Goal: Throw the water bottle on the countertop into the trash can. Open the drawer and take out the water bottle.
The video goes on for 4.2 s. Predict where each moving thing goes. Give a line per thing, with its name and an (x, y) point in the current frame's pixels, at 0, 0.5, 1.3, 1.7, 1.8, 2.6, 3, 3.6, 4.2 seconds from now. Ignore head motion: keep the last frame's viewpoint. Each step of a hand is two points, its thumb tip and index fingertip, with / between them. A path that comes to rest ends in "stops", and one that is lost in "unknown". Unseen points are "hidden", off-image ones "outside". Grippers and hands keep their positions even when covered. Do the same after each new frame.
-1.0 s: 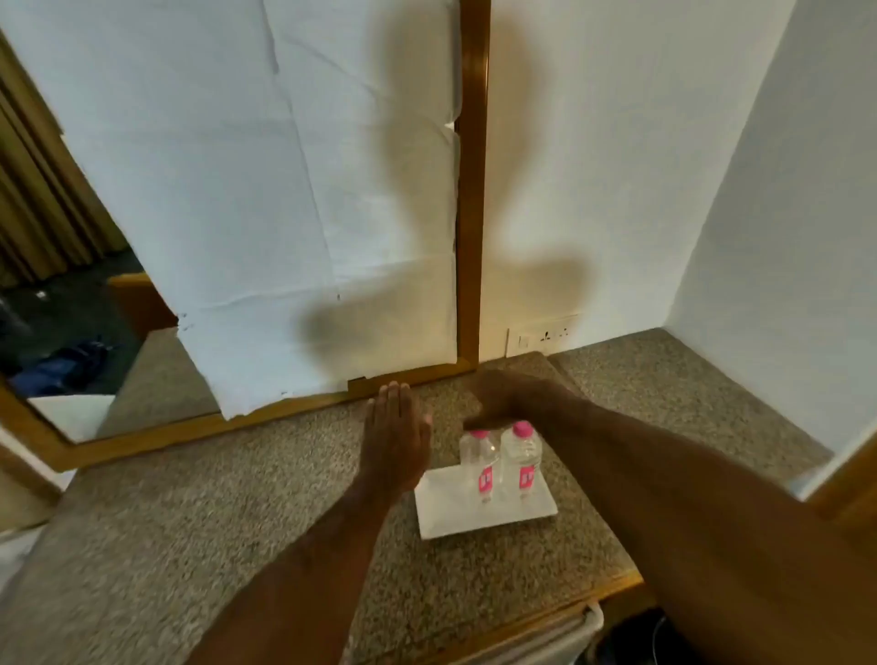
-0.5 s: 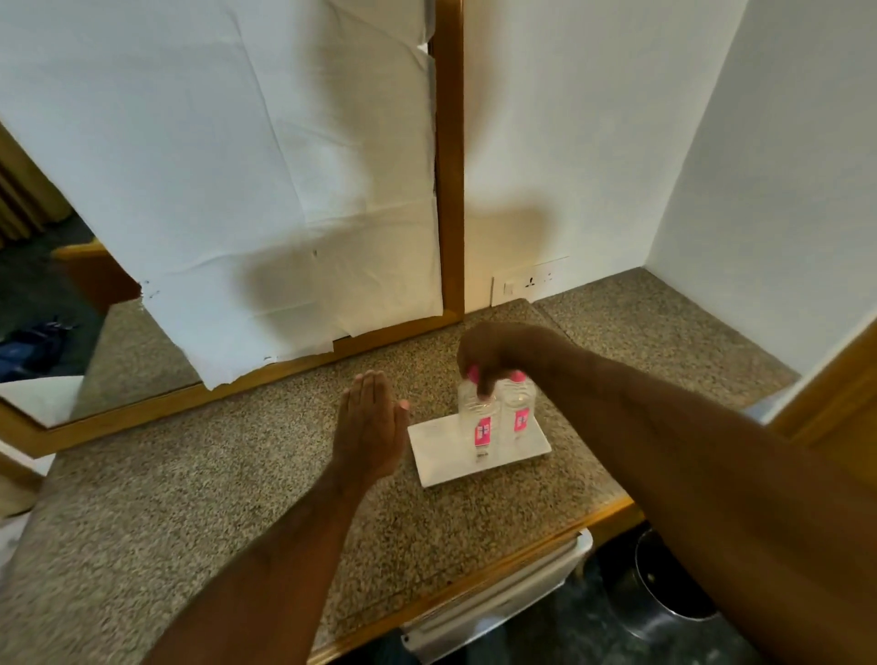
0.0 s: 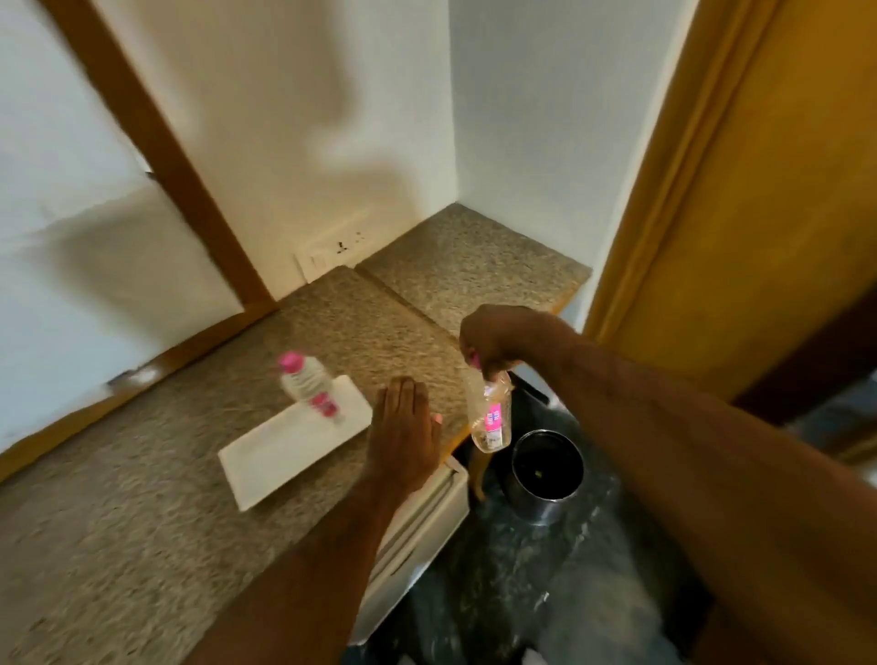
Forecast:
clear water bottle with pink cap: (488, 407) (552, 451) (548, 488) stops
white mini fridge door: (414, 546) (414, 546) (414, 546) (414, 546) (414, 546) (407, 561) (455, 591) (552, 550) (559, 529)
clear water bottle with pink cap: hidden hidden hidden hidden hidden hidden (453, 519) (453, 519) (480, 497)
clear water bottle with pink cap: hidden hidden hidden hidden hidden hidden (444, 558) (444, 558) (518, 521)
left hand: (436, 418)/(419, 390) (503, 374)/(490, 362) (484, 409)/(475, 383) (400, 571)/(409, 555) (386, 602)/(394, 595) (384, 655)/(363, 616) outside (484, 572)/(479, 543) (488, 537)/(493, 524)
right hand: (495, 381)/(486, 364) (566, 429)/(563, 420) (529, 410)/(527, 408) (414, 517)/(422, 525) (411, 565)/(418, 564) (406, 591)/(402, 557) (459, 622)/(459, 586) (548, 571)/(565, 540) (504, 554)/(507, 525)

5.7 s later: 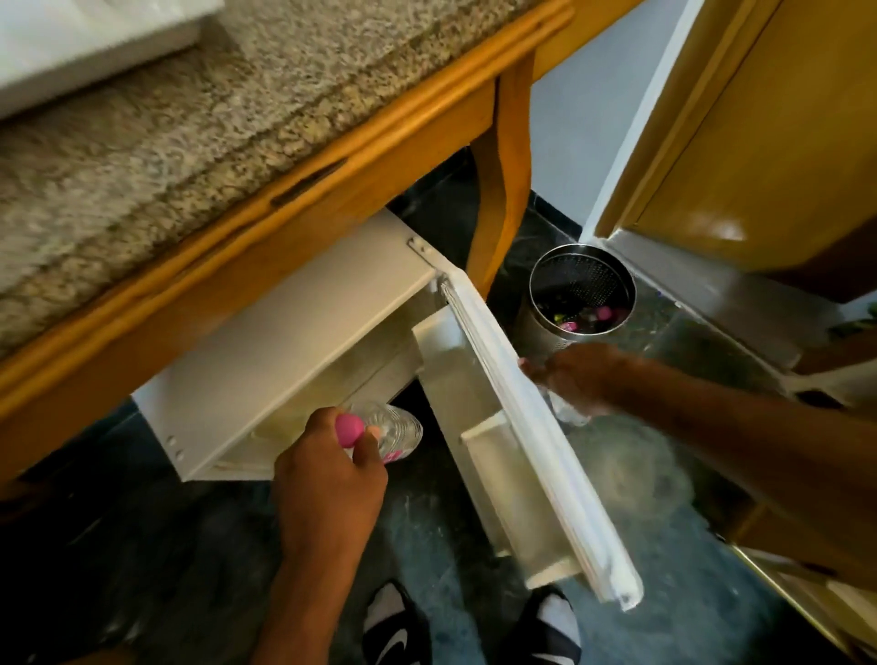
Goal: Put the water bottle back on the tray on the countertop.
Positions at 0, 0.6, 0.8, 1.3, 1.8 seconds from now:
white mini fridge door: (521, 436) (333, 384) (279, 410) stops
clear water bottle with pink cap: (381, 432) (315, 401) (318, 394) (119, 188) (56, 87)
clear water bottle with pink cap: (569, 404) (430, 397) (390, 389) hidden hidden
left hand: (369, 430)/(347, 419) (250, 401)/(225, 385) (244, 388)/(223, 372) unknown
right hand: (558, 384)/(509, 358) (388, 370)/(372, 343) (368, 368)/(362, 348) unknown

